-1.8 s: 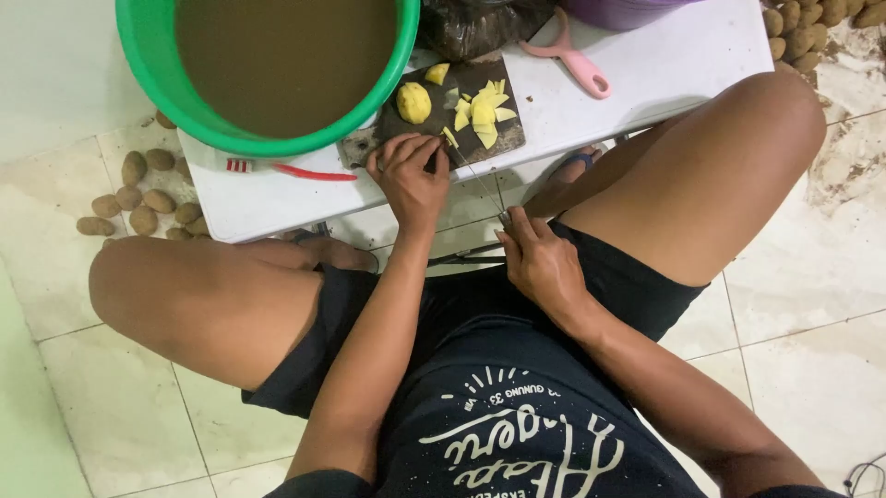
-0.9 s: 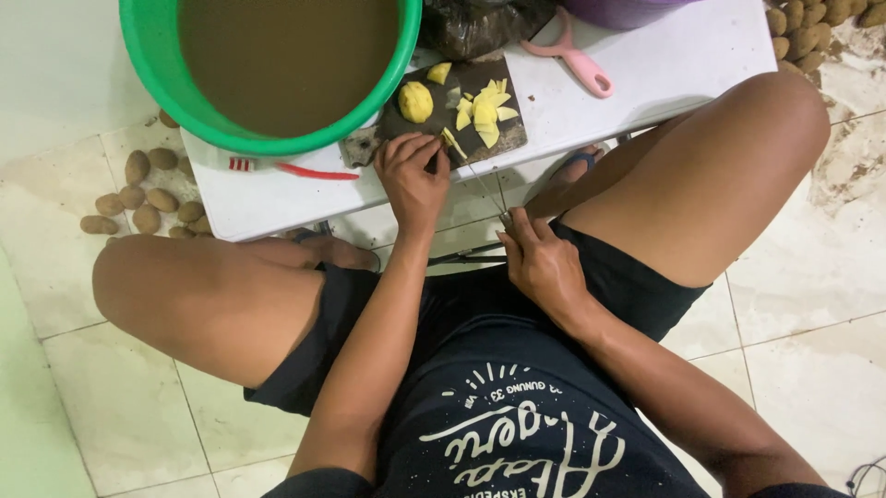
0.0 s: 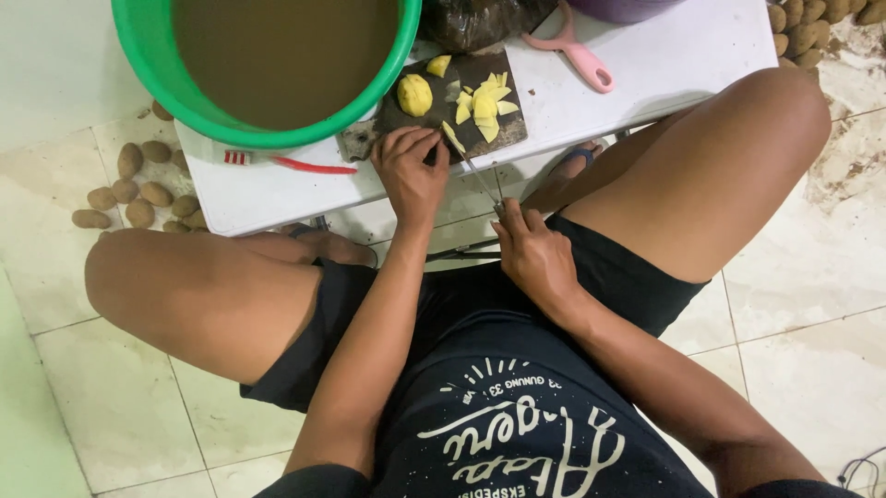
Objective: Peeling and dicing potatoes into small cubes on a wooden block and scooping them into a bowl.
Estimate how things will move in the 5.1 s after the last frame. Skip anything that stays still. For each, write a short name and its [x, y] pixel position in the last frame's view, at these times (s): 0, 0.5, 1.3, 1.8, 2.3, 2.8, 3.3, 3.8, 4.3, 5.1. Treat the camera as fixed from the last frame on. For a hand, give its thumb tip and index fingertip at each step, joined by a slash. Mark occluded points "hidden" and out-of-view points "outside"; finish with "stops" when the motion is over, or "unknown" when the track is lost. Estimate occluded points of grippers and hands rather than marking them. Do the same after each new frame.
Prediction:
kitchen knife: [483, 187] [490, 185] [486, 191] [486, 192] [481, 186] [485, 189] [482, 186] [485, 191] [487, 188] [536, 173]
left hand: [441, 138]/[441, 133] [442, 137]/[441, 132] [438, 136]/[437, 133] [438, 144]/[436, 137] [437, 145]/[435, 138] [436, 144]/[433, 137] [436, 139]/[437, 138] [433, 142]/[433, 136] [437, 135]/[437, 134] [491, 141]/[498, 129]
right hand: [495, 223]/[506, 196] [501, 229]/[515, 203] [498, 228]/[511, 205] [499, 234]/[511, 206] [496, 222]/[504, 200] [502, 230]/[509, 206] [501, 223]/[509, 198] [500, 231]/[505, 203] [504, 228]/[510, 209] [569, 219]/[560, 191]

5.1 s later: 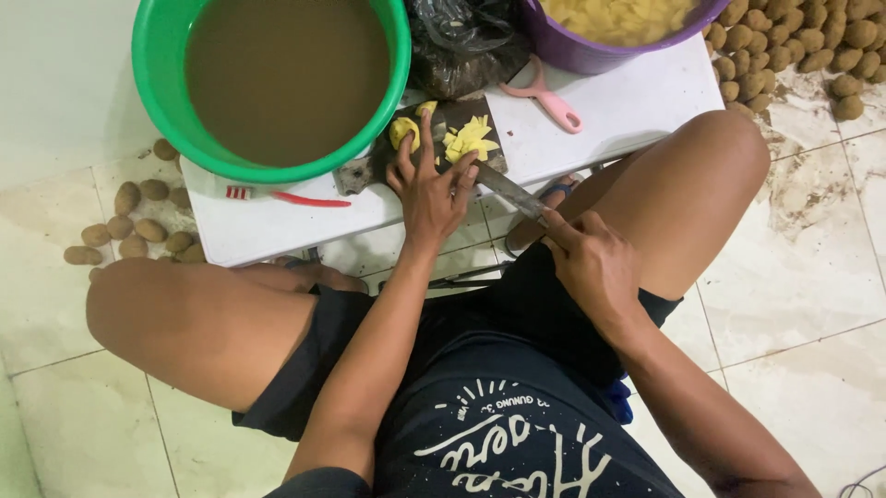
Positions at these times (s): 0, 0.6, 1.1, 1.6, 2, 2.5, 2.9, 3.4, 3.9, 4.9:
kitchen knife: [518, 196] [491, 205] [518, 201] [487, 206] [486, 204] [470, 203] [470, 202] [474, 199] [465, 196] [475, 194]
peeled potato wedge: [426, 108] [426, 108] [449, 113] [441, 170] [430, 165] [433, 162] stops
left hand: [476, 168]/[482, 157] [439, 132]/[430, 100] [450, 125]/[447, 108] [440, 181]/[436, 167] [430, 172]/[422, 159] [426, 176]/[424, 170] [426, 174]/[425, 169] [428, 169]/[427, 162] [424, 171]/[423, 167] [432, 166]/[432, 162]
right hand: [550, 237]/[541, 212] [513, 245]/[511, 216] [529, 235]/[533, 203] [501, 243]/[509, 214] [499, 240]/[507, 212] [490, 243]/[493, 216] [492, 241]/[491, 211] [493, 239]/[497, 210] [486, 233]/[485, 207] [498, 240]/[502, 213]

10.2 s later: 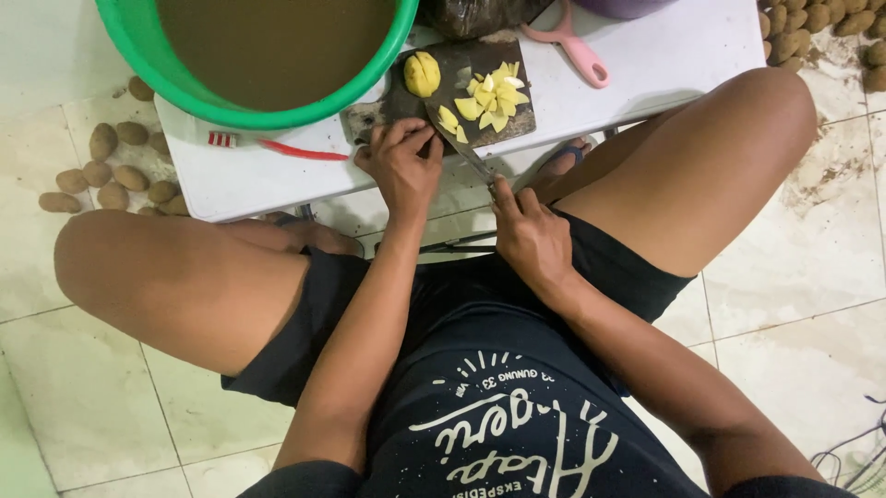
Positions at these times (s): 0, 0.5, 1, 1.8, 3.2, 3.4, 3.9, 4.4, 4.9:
kitchen knife: [473, 160] [477, 162] [475, 150] [499, 161] [537, 141] [512, 156] [501, 163] [478, 162] [481, 162]
left hand: [435, 133]/[435, 130] [441, 131]/[434, 127] [444, 127]/[440, 124] [470, 141]/[476, 135] [454, 138]/[440, 122] [437, 133]/[437, 120] [432, 136]/[432, 130] [422, 123]/[424, 130] [437, 135]/[435, 123]
right hand: [498, 202]/[497, 173] [505, 211]/[502, 180] [500, 199]/[501, 167] [520, 208]/[519, 173] [569, 205]/[570, 166] [543, 212]/[545, 174] [520, 214]/[526, 180] [493, 220]/[502, 184] [495, 217]/[504, 184]

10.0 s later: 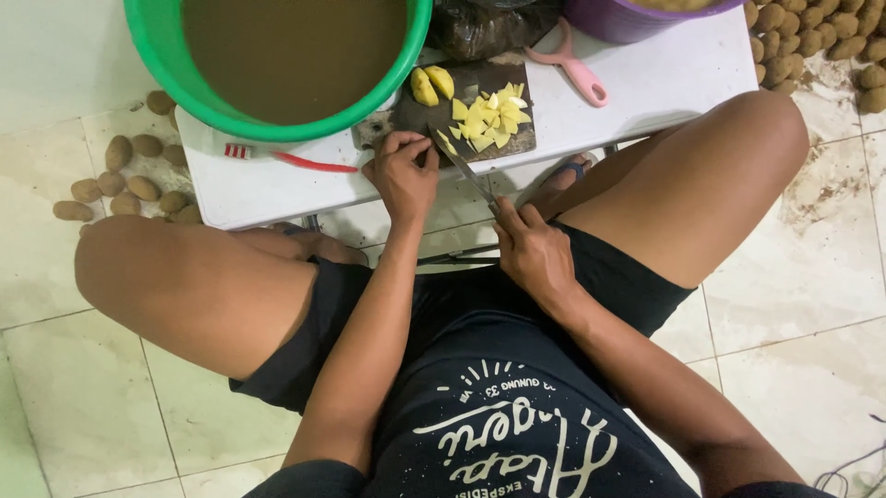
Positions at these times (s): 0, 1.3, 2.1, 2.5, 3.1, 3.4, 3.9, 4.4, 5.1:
kitchen knife: [476, 181] [526, 162] [498, 184] [500, 184] [498, 180] [499, 180] [495, 176] [489, 170] [479, 166]
peeled potato wedge: [424, 89] [424, 89] [427, 91] [423, 115] [430, 131] [432, 136] [436, 138] [449, 138] [444, 130]
left hand: [431, 148]/[431, 145] [456, 121]/[432, 116] [448, 103]/[418, 95] [426, 125]/[425, 104] [430, 143]/[431, 117] [435, 141]/[441, 123] [437, 147]/[430, 136] [428, 139]/[421, 124] [441, 141]/[438, 128]
right hand: [497, 225]/[497, 196] [554, 217]/[556, 185] [515, 224]/[521, 191] [518, 227]/[523, 193] [516, 221]/[520, 187] [513, 221]/[520, 187] [508, 219]/[515, 187] [503, 217]/[513, 187] [497, 221]/[505, 186]

